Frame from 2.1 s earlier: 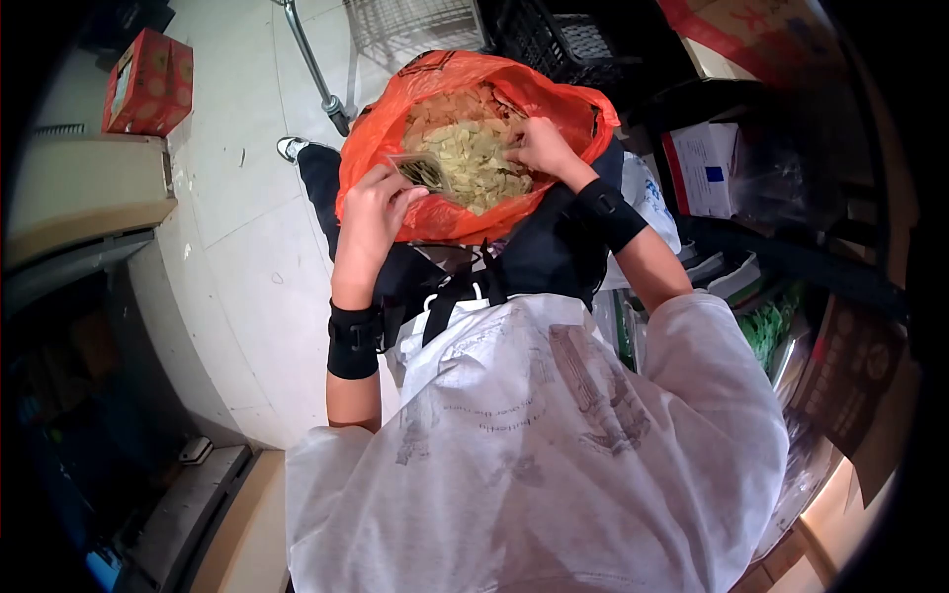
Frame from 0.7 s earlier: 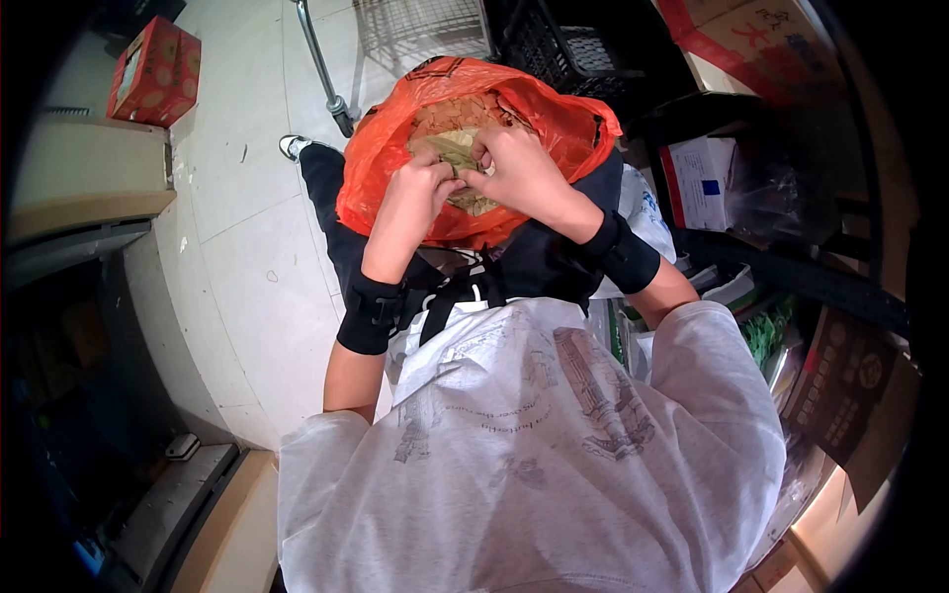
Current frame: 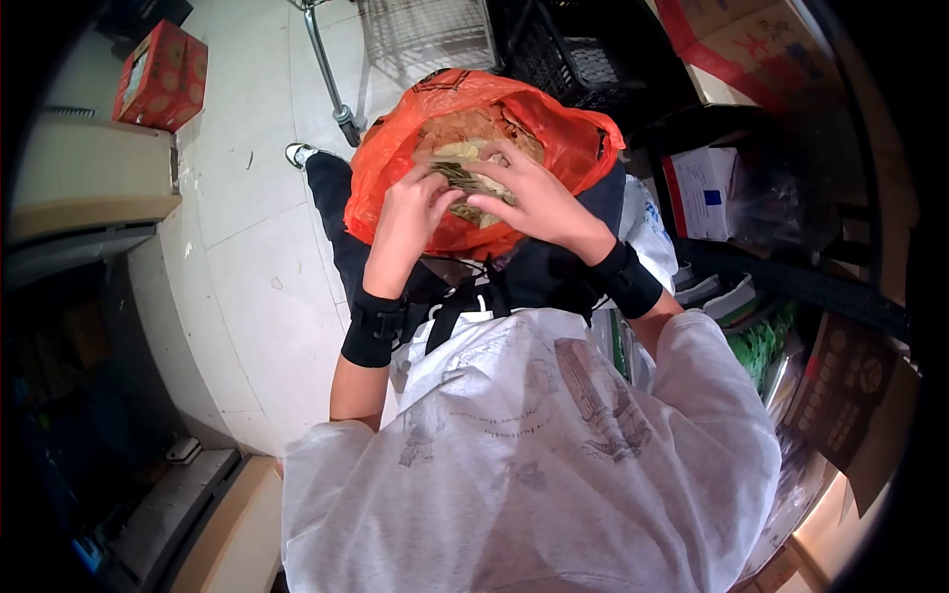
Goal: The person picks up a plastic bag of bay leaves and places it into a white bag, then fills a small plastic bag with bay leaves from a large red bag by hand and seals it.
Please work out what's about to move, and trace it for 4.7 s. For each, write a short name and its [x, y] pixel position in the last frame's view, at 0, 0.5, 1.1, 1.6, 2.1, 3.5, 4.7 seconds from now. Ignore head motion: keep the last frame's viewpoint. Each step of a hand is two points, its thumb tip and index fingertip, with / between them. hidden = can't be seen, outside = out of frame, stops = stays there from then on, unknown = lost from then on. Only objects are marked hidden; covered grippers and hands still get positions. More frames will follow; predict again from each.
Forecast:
small clear zip bag of bay leaves: [463, 178] [448, 164] [460, 173] [464, 184] [463, 192] [460, 184] [455, 197]
left hand: [460, 191]/[447, 185] [415, 141]/[412, 127] [424, 164]/[434, 154] [428, 184]/[438, 170] [418, 210]/[426, 193] [423, 196]/[429, 184] [428, 202]/[431, 187]
right hand: [479, 195]/[472, 176] [488, 148]/[471, 128] [517, 161]/[479, 145] [518, 179]/[483, 163] [524, 195]/[498, 182] [514, 194]/[485, 183] [508, 138]/[528, 117]

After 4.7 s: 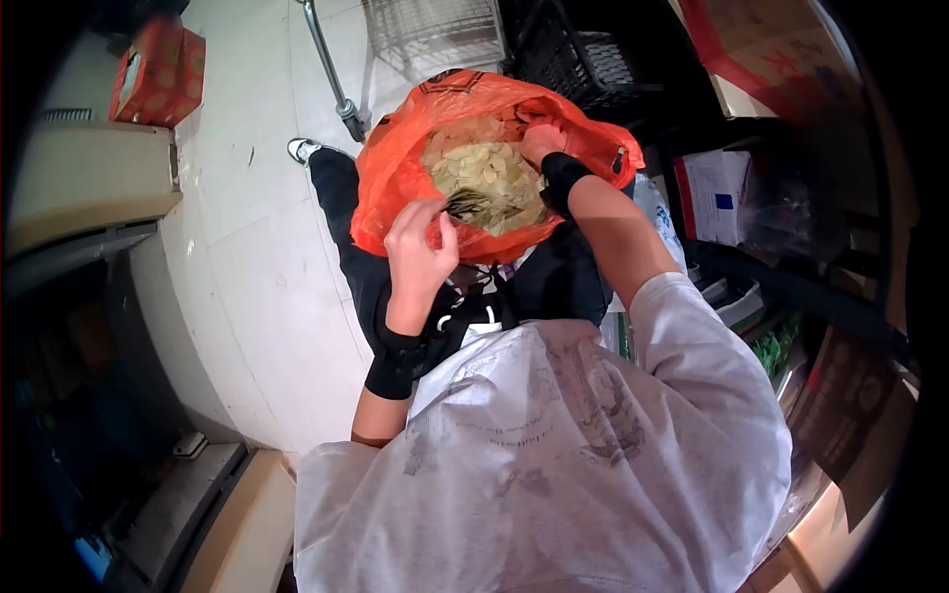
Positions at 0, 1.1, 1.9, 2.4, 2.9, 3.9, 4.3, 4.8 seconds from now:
small clear zip bag of bay leaves: [467, 208] [469, 209] [465, 212] [443, 206] [443, 217] [451, 219] [461, 233] [459, 231]
left hand: [439, 212]/[442, 197] [440, 206]/[442, 196] [430, 217]/[432, 201] [414, 217]/[412, 201] [406, 227]/[413, 215] [424, 228]/[424, 217] [424, 238]/[425, 227] [422, 244]/[425, 235]
right hand: [519, 135]/[539, 114] [507, 159]/[519, 162] [528, 143]/[527, 135] [487, 165]/[484, 146] [457, 153]/[455, 145] [467, 207]/[462, 191] [489, 145]/[495, 131] [473, 146]/[488, 132]

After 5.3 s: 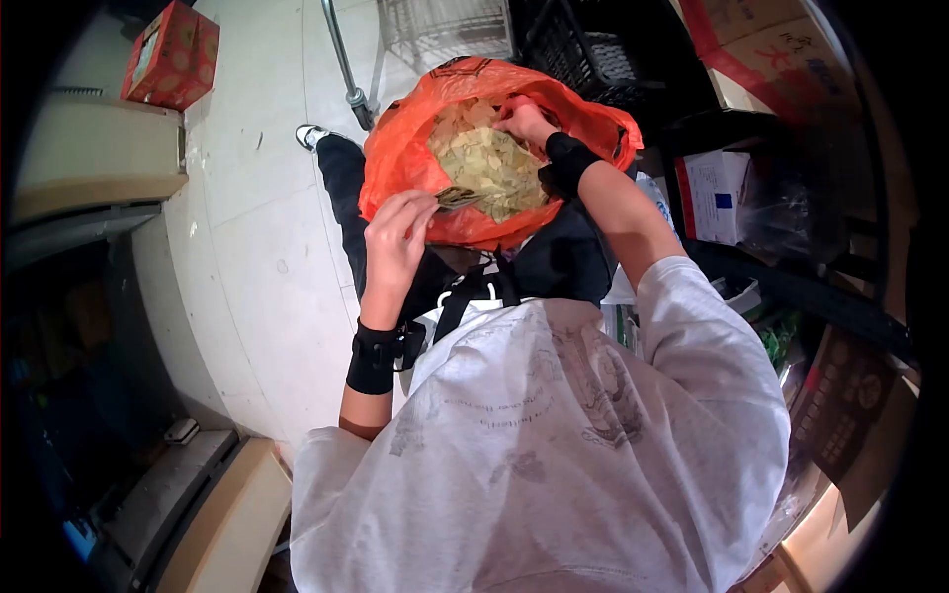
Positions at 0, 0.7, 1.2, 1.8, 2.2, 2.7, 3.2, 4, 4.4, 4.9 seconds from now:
small clear zip bag of bay leaves: [460, 199] [464, 187] [462, 190] [464, 189] [466, 190] [466, 188] [463, 188] [460, 192] [454, 193] [447, 184]
small bunch of green bay leaves: [500, 125] [509, 118] [459, 157] [454, 174] [453, 177] [467, 179] hidden hidden hidden hidden
left hand: [431, 208]/[431, 197] [438, 192]/[435, 185] [440, 185]/[435, 178] [446, 191]/[444, 182] [447, 192]/[445, 182] [442, 192]/[439, 183] [443, 192]/[440, 183] [436, 196]/[435, 185] [425, 193]/[424, 184] [421, 186]/[420, 177]
right hand: [492, 127]/[498, 118] [519, 123]/[521, 122] [479, 163]/[484, 150] [472, 167]/[472, 155] [474, 174]/[471, 162] [479, 189]/[476, 167] [469, 185]/[467, 171] [496, 192]/[460, 184] [488, 200]/[455, 188] [476, 190]/[458, 175]

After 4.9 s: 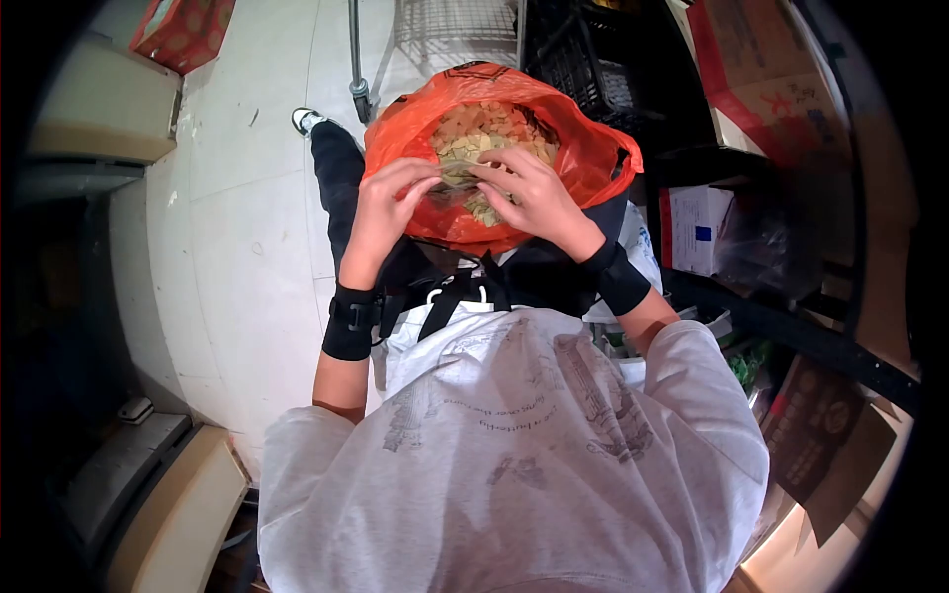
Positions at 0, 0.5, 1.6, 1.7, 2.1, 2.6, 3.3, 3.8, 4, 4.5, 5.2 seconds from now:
small clear zip bag of bay leaves: [458, 179] [453, 182] [465, 167] [482, 163] [472, 166] [485, 151] [466, 164] [467, 193] [468, 197] [472, 207] [469, 209]
left hand: [432, 178]/[432, 169] [435, 177]/[433, 165] [387, 164]/[396, 154] [375, 158]/[385, 148] [390, 172]/[399, 162] [379, 172]/[388, 162] [438, 177]/[444, 150] [442, 201]/[446, 187] [436, 220]/[448, 205] [435, 225]/[451, 206] [429, 233]/[454, 201]
right hand: [485, 190]/[471, 171] [477, 186]/[459, 168] [503, 155]/[504, 151] [511, 152]/[511, 148] [508, 156]/[506, 152] [528, 137]/[524, 130] [489, 153]/[486, 144] [482, 182]/[475, 177] [483, 182]/[475, 180] [464, 146]/[464, 124] [444, 141]/[435, 129]

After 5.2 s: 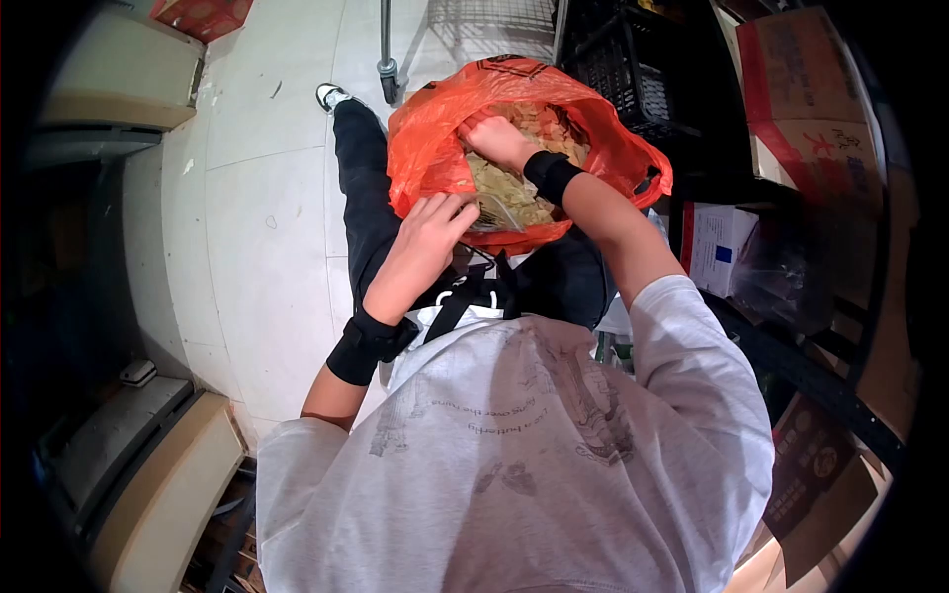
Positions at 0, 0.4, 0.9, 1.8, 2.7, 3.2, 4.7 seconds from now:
left hand: [446, 234]/[474, 205] [447, 224]/[471, 204] [445, 212]/[468, 191] [449, 208]/[467, 192] [451, 217]/[476, 200] [449, 221]/[473, 206] [460, 217]/[475, 203]
right hand: [470, 134]/[461, 120] [510, 132]/[510, 124] [535, 142]/[541, 136] [516, 202]/[517, 194] [502, 207]/[503, 194] [487, 203]/[486, 197] [529, 135]/[534, 129]

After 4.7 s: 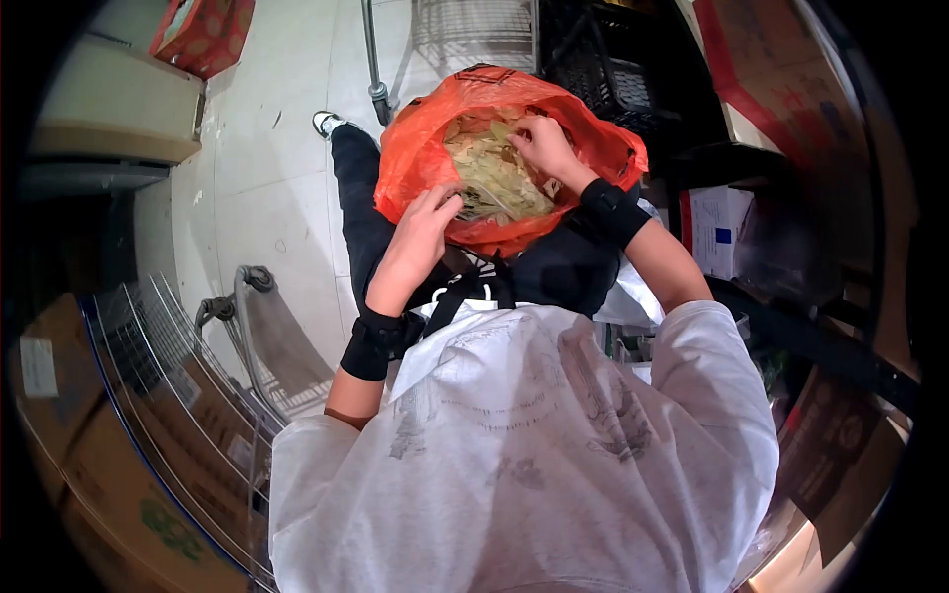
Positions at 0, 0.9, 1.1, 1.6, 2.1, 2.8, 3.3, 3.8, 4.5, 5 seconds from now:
small clear zip bag of bay leaves: [477, 202] [470, 211] [467, 209] [470, 212] [462, 210] [460, 218] [467, 214] [477, 209] [492, 232] [502, 243]
dried bay leaves: [515, 133] [473, 194] [466, 195] hidden hidden hidden hidden hidden hidden hidden
left hand: [446, 214]/[458, 199] [445, 213]/[456, 203] [449, 213]/[451, 207] [457, 211]/[454, 206] [444, 209]/[438, 174] [439, 189]/[441, 180] [435, 176]/[432, 172] [443, 156]/[451, 140] [435, 187]/[460, 197] [448, 202]/[463, 213]
right hand: [509, 136]/[513, 130] [488, 202]/[486, 192] [480, 203]/[479, 193] [478, 209]/[485, 198] [478, 207]/[482, 200] [462, 199]/[459, 193] [472, 201]/[468, 188] [518, 165]/[499, 159] [565, 179]/[541, 169] [555, 176]/[531, 171]

